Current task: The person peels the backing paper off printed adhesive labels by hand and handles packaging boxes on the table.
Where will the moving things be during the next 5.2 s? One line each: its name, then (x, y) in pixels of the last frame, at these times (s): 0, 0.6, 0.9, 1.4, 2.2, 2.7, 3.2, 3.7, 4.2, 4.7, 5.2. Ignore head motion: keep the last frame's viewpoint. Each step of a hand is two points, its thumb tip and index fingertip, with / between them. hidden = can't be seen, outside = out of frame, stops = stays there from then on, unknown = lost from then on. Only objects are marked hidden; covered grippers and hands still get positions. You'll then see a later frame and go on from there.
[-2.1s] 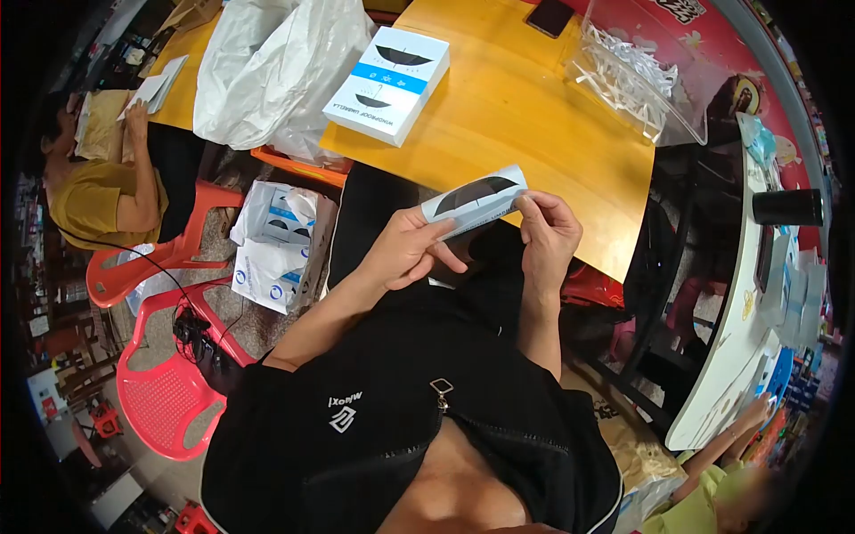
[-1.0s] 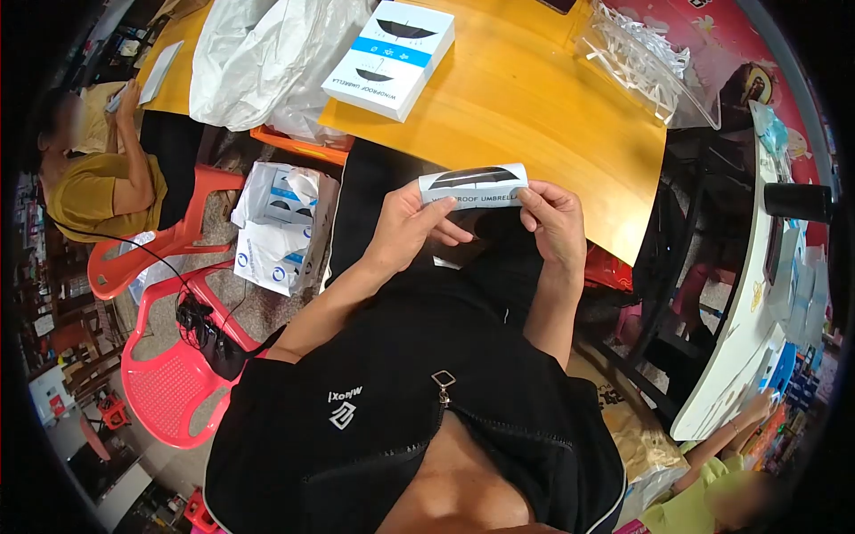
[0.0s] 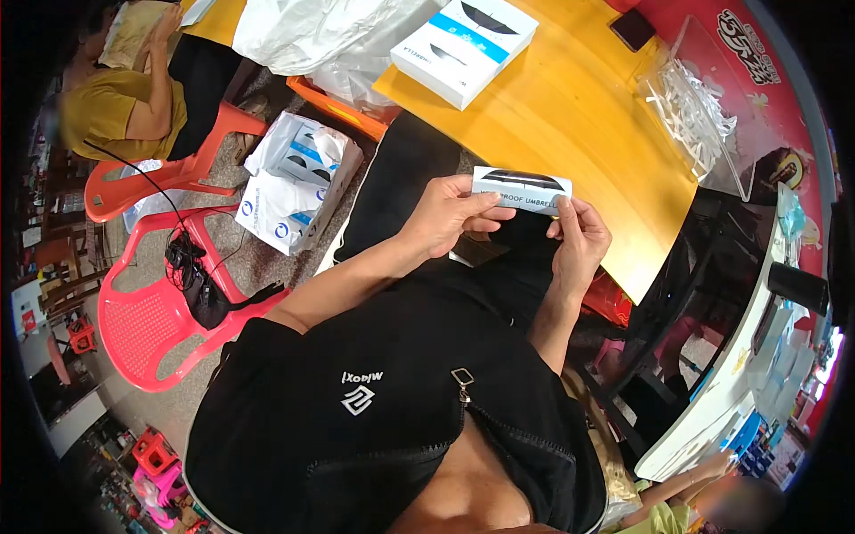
printed umbrella label sleeve: (522, 190) (521, 189) (519, 187) (505, 164) (521, 172) (515, 175) (514, 195) (511, 198) (512, 192) (519, 195) (523, 183)
white backing paper strip: hidden hidden hidden hidden hidden hidden hidden hidden hidden (514, 214) (547, 236)
left hand: (496, 193)/(506, 188) (494, 185)/(508, 185) (500, 190)/(511, 185) (486, 171)/(497, 164) (505, 194)/(503, 181) (485, 195)/(494, 179) (470, 212)/(482, 201) (467, 211)/(468, 206) (469, 207)/(481, 198) (478, 203)/(479, 202) (478, 196)/(480, 194)
right hand: (565, 197)/(561, 193) (565, 199)/(558, 194) (562, 199)/(556, 196) (550, 200)/(565, 180) (554, 203)/(561, 198) (560, 202)/(563, 198) (547, 218)/(541, 214) (543, 217)/(539, 208) (569, 225)/(562, 228) (553, 222)/(550, 224) (586, 275)/(592, 271)

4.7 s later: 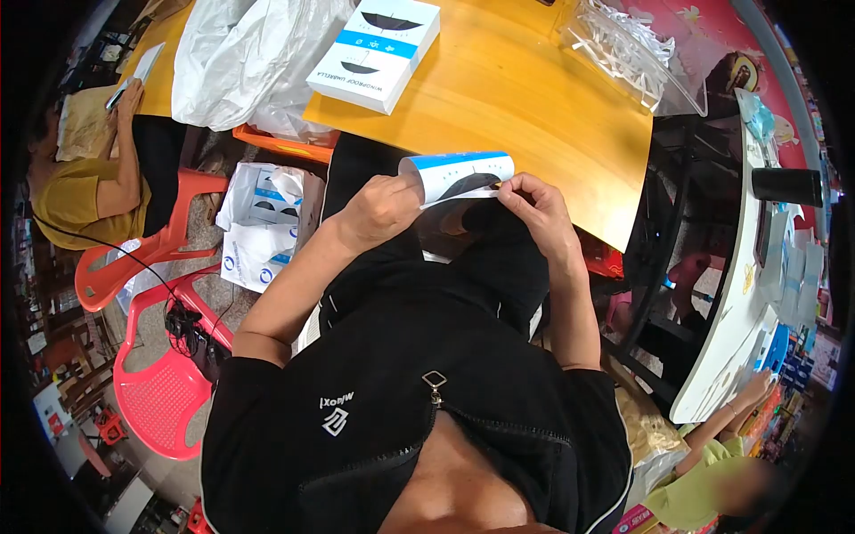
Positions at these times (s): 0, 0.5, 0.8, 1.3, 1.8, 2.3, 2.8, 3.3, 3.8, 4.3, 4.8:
printed umbrella label sleeve: (458, 178) (445, 156) (441, 156) (397, 129) (445, 150) (506, 189) (547, 218) (553, 189) (465, 99) (404, 114) (395, 128)
white backing paper strip: (462, 198) (483, 208) (676, 54) (671, 125) (659, 181) (646, 222) (646, 224) (746, 157) hidden hidden hidden
left hand: (419, 197)/(417, 196) (421, 191)/(420, 187) (431, 185)/(440, 174) (396, 142)/(406, 137) (392, 158)/(398, 153) (450, 177)/(454, 170) (502, 197)/(505, 186) (478, 182)/(485, 181) (424, 132)/(435, 127) (404, 141)/(418, 138) (405, 149)/(419, 146)
right hand: (502, 193)/(501, 196) (530, 234)/(536, 228) (697, 37)/(691, 38) (590, 107)/(589, 102) (659, 197)/(666, 194) (657, 255)/(658, 251) (646, 229)/(651, 227) (746, 185)/(745, 182) (632, 83)/(627, 83) (492, 155)/(503, 147) (487, 150)/(492, 152)

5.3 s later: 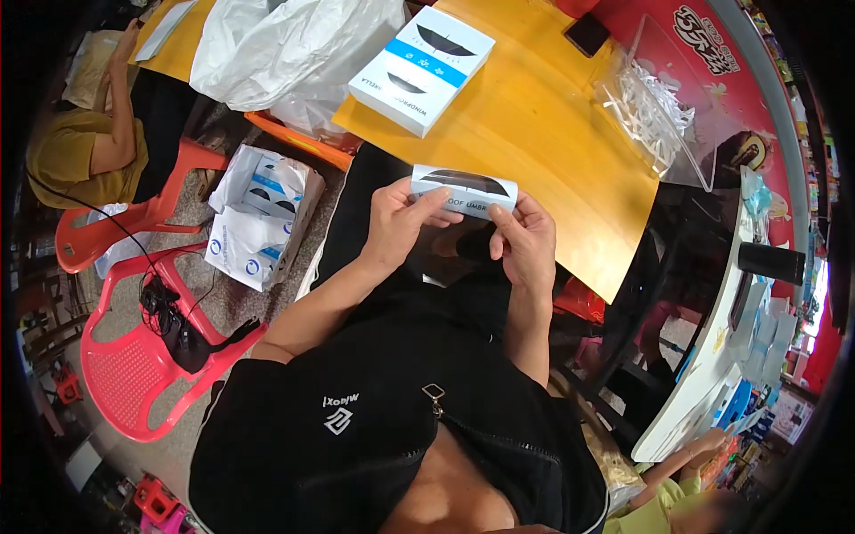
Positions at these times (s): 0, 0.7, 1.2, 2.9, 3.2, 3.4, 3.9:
printed umbrella label sleeve: (464, 191) (450, 204) (482, 221) outside hidden hidden hidden
left hand: (442, 190)/(451, 185) (467, 207)/(454, 191) (459, 207)/(453, 204) (276, 22)/(271, 1) (131, 376)/(146, 411) (204, 180)/(181, 202) (415, 116)/(428, 115)
right hand: (495, 203)/(494, 196) (482, 204)/(485, 197) (512, 212)/(513, 206) (455, 247)/(448, 236) (444, 243)/(437, 233) (450, 241)/(444, 231) (442, 249)/(435, 247)

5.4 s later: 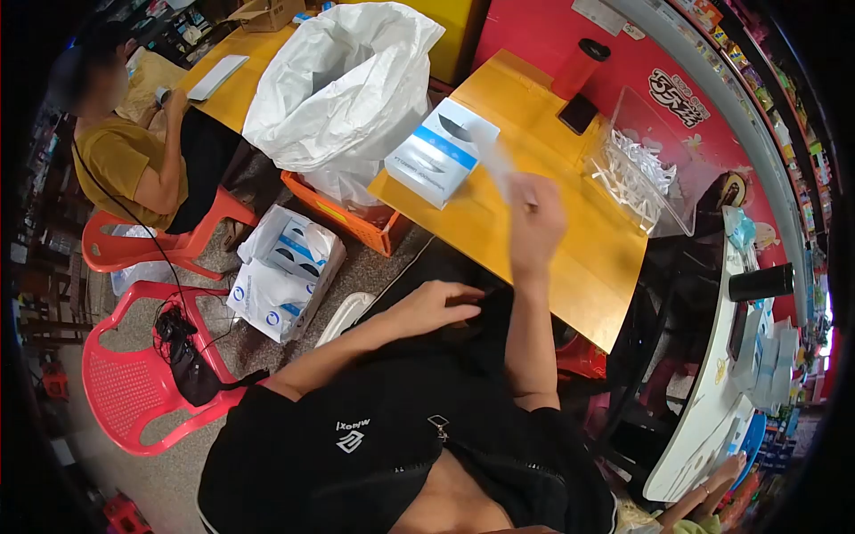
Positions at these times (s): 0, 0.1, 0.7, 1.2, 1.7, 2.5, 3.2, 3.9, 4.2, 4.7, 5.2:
printed umbrella label sleeve: (492, 158) (541, 191) (506, 307) (527, 299) (529, 281) (527, 265) (529, 267) (512, 261) (510, 263) (505, 268) (503, 268)
left hand: (474, 310)/(480, 290) (493, 279)/(504, 267) (475, 292)/(483, 261) (485, 301)/(519, 287) (498, 289)/(524, 286) (498, 276)/(509, 269) (504, 286)/(513, 274) (487, 265)/(493, 262) (486, 267)/(494, 263) (478, 266)/(491, 264) (475, 270)/(490, 267)
right hand: (517, 185)/(516, 183) (588, 220)/(578, 221) (555, 331)/(564, 317) (562, 312)/(565, 309) (553, 280)/(552, 279) (558, 275)/(559, 272) (560, 271)/(563, 267) (541, 274)/(541, 267) (539, 274)/(540, 270) (535, 273)/(534, 274) (534, 274)/(531, 277)

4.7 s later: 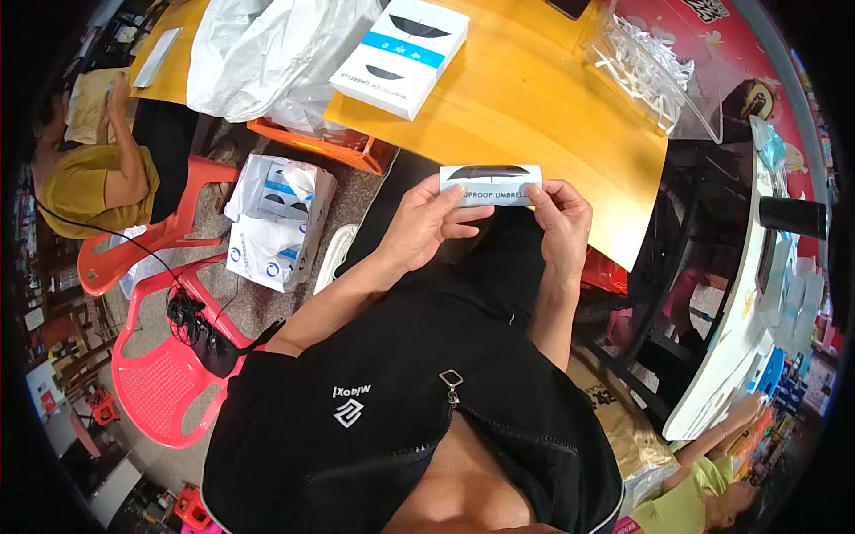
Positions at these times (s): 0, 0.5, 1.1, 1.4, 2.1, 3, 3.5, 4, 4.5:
printed umbrella label sleeve: (490, 186) (487, 187) (482, 185) (480, 182) (466, 167) (482, 163) (481, 169) (481, 180) (481, 198)
left hand: (458, 186)/(475, 180) (454, 191)/(474, 185) (450, 190)/(469, 187) (449, 186)/(469, 185) (448, 182)/(459, 181) (451, 186)/(455, 177) (451, 194)/(457, 181) (427, 207)/(437, 203) (431, 221)/(431, 222)
right hand: (533, 187)/(532, 187) (532, 188)/(529, 191) (525, 183)/(523, 186) (523, 182)/(521, 185) (519, 185)/(524, 173) (520, 194)/(529, 190) (518, 196)/(523, 191) (538, 194)/(538, 190) (515, 208)/(509, 199)

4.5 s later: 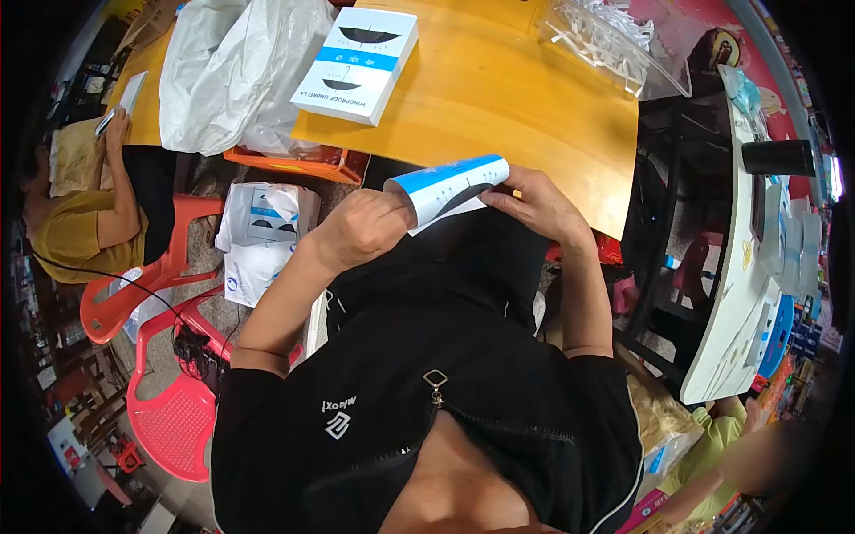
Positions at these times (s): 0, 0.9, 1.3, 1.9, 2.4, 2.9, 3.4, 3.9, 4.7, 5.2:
printed umbrella label sleeve: (449, 190) (447, 189) (447, 194) (430, 165) (410, 155) (420, 156) (429, 164) (428, 168) (444, 168) (453, 173)
white backing paper strip: hidden (452, 211) (448, 216) (536, 225) hidden hidden hidden hidden hidden hidden
left hand: (403, 220)/(403, 220) (402, 220)/(402, 219) (404, 223)/(404, 221) (397, 192)/(404, 173) (378, 166)/(391, 156) (390, 166)/(406, 159) (399, 171)/(415, 166) (404, 178)/(418, 174) (444, 177)/(439, 173) (411, 174)/(412, 181)
right hand: (485, 194)/(480, 186) (501, 189)/(496, 188) (487, 200)/(485, 203) (614, 173)/(616, 174) (577, 80)/(579, 66) (474, 168)/(482, 155) (481, 157)/(485, 161) (453, 173)/(453, 161) (462, 175)/(466, 164) (491, 167)/(482, 169)

